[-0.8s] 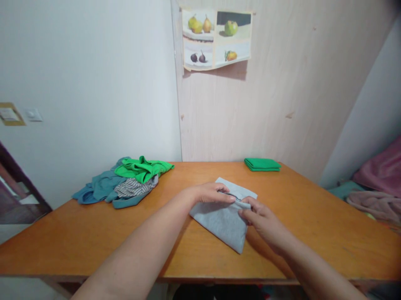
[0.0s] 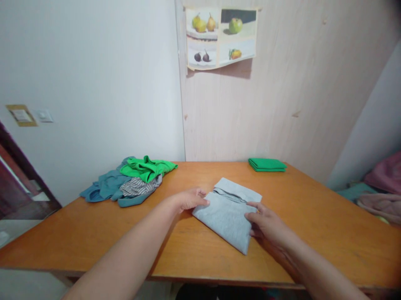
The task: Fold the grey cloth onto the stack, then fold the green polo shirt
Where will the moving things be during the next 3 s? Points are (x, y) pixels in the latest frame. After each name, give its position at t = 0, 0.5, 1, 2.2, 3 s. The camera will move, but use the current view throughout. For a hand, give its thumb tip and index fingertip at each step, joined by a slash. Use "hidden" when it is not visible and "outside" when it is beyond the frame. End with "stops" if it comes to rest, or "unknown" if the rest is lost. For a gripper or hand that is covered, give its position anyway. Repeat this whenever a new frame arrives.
left hand: (213, 206)/(211, 201) (206, 209)/(209, 196) (210, 204)/(209, 190) (207, 200)/(207, 193) (212, 198)/(214, 194)
right hand: (244, 215)/(244, 205) (242, 222)/(249, 200) (245, 220)/(243, 201) (248, 219)/(245, 201) (246, 222)/(242, 219)

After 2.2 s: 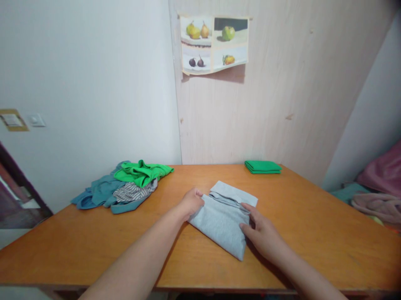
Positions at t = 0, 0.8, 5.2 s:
left hand: (203, 204)/(203, 197) (208, 203)/(209, 198) (223, 218)/(221, 210)
right hand: (243, 223)/(241, 205) (241, 226)/(238, 223) (270, 216)/(250, 203)

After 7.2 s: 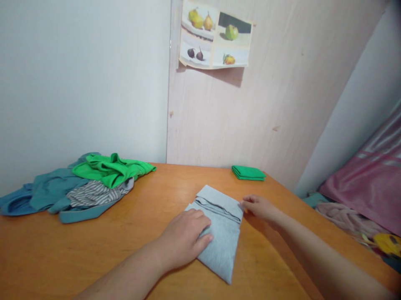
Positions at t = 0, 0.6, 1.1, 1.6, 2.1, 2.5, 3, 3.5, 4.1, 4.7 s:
grey cloth: (216, 227) (216, 229) (216, 229) (210, 233) (205, 237) (212, 242) (208, 234) stops
left hand: (212, 239)/(211, 233) (218, 261)/(218, 232) (218, 261)/(217, 233) (191, 243)/(198, 223) (171, 206)/(172, 207) (218, 243)/(217, 220) (216, 237)/(224, 226) (219, 245)/(226, 223) (218, 257)/(228, 221) (206, 248)/(231, 232)
right hand: (240, 203)/(244, 205) (235, 207)/(239, 204) (236, 201)/(239, 199) (233, 253)/(227, 246) (228, 275)/(216, 265) (247, 275)/(239, 246) (248, 248)/(245, 228) (235, 237)/(227, 219) (236, 235)/(230, 226) (238, 230)/(234, 229)

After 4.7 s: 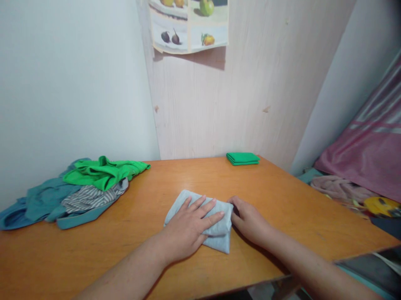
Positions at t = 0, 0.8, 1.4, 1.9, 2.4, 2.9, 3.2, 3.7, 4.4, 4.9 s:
grey cloth: (202, 218) (203, 219) (204, 220) (204, 219) (204, 221) (202, 222) (201, 221) (209, 214) (212, 216) (213, 214)
left hand: (202, 233)/(224, 216) (210, 238)/(220, 225) (209, 223)/(216, 213) (210, 231)/(216, 215) (190, 194)/(195, 189) (190, 198)/(193, 196) (186, 189)/(184, 199) (187, 193)/(185, 187) (199, 211)/(201, 205) (199, 211)/(202, 205)
right hand: (232, 213)/(229, 212) (235, 223)/(233, 228) (227, 247)/(224, 251) (234, 248)/(225, 239) (229, 224)/(226, 201) (219, 236)/(213, 216) (215, 225)/(208, 224) (222, 180)/(222, 183) (208, 194)/(209, 192) (213, 180)/(214, 184)

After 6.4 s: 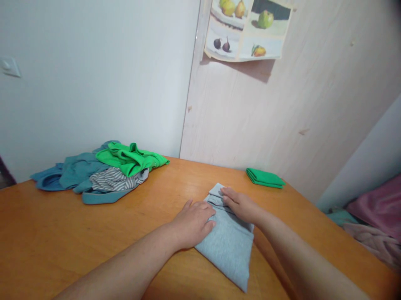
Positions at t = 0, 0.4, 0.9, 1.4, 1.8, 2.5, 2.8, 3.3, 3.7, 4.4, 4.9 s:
grey cloth: (225, 232) (226, 233) (226, 232) (226, 233) (226, 233) (221, 234) (218, 234) (216, 236) (217, 238) (220, 234) (215, 231)
left hand: (214, 224)/(218, 217) (215, 224)/(217, 218) (215, 224)/(217, 218) (214, 225)/(218, 218) (210, 225)/(212, 215) (209, 227)/(205, 203) (191, 220)/(196, 207) (194, 214)/(192, 214) (200, 207)/(202, 203) (240, 250)/(246, 231) (236, 258)/(247, 235)
right hand: (224, 200)/(219, 192) (221, 199)/(216, 192) (238, 185)/(233, 190) (246, 198)/(244, 196) (247, 207)/(248, 206) (244, 242)/(238, 237) (236, 281)/(224, 270) (236, 285)/(222, 274) (272, 277)/(265, 258) (254, 249)/(247, 231) (248, 236)/(246, 237)

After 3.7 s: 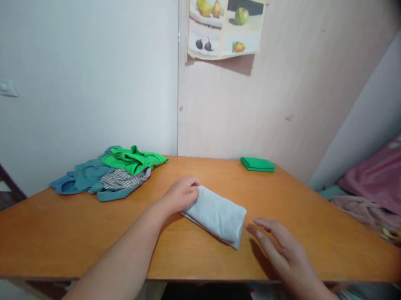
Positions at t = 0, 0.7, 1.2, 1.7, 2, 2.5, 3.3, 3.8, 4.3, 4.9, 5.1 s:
grey cloth: (215, 215) (216, 211) (213, 210) (212, 211) (212, 212) (213, 212) (213, 212) (228, 218) (224, 215) (222, 217) (222, 219)
left hand: (199, 192)/(201, 190) (233, 220)/(238, 206) (231, 228)/(239, 210) (222, 233)/(242, 216) (225, 234)/(242, 216) (243, 257)/(246, 222) (202, 211)/(203, 199) (209, 244)/(210, 218) (189, 192)/(188, 202) (220, 193)/(218, 198) (220, 200)/(218, 197)
right hand: (259, 237)/(254, 225) (247, 221)/(240, 208) (242, 212)/(241, 214) (242, 213)/(242, 214) (242, 213)/(242, 215) (243, 216)/(242, 215) (213, 208)/(219, 193) (226, 216)/(225, 198) (219, 210)/(223, 196) stops

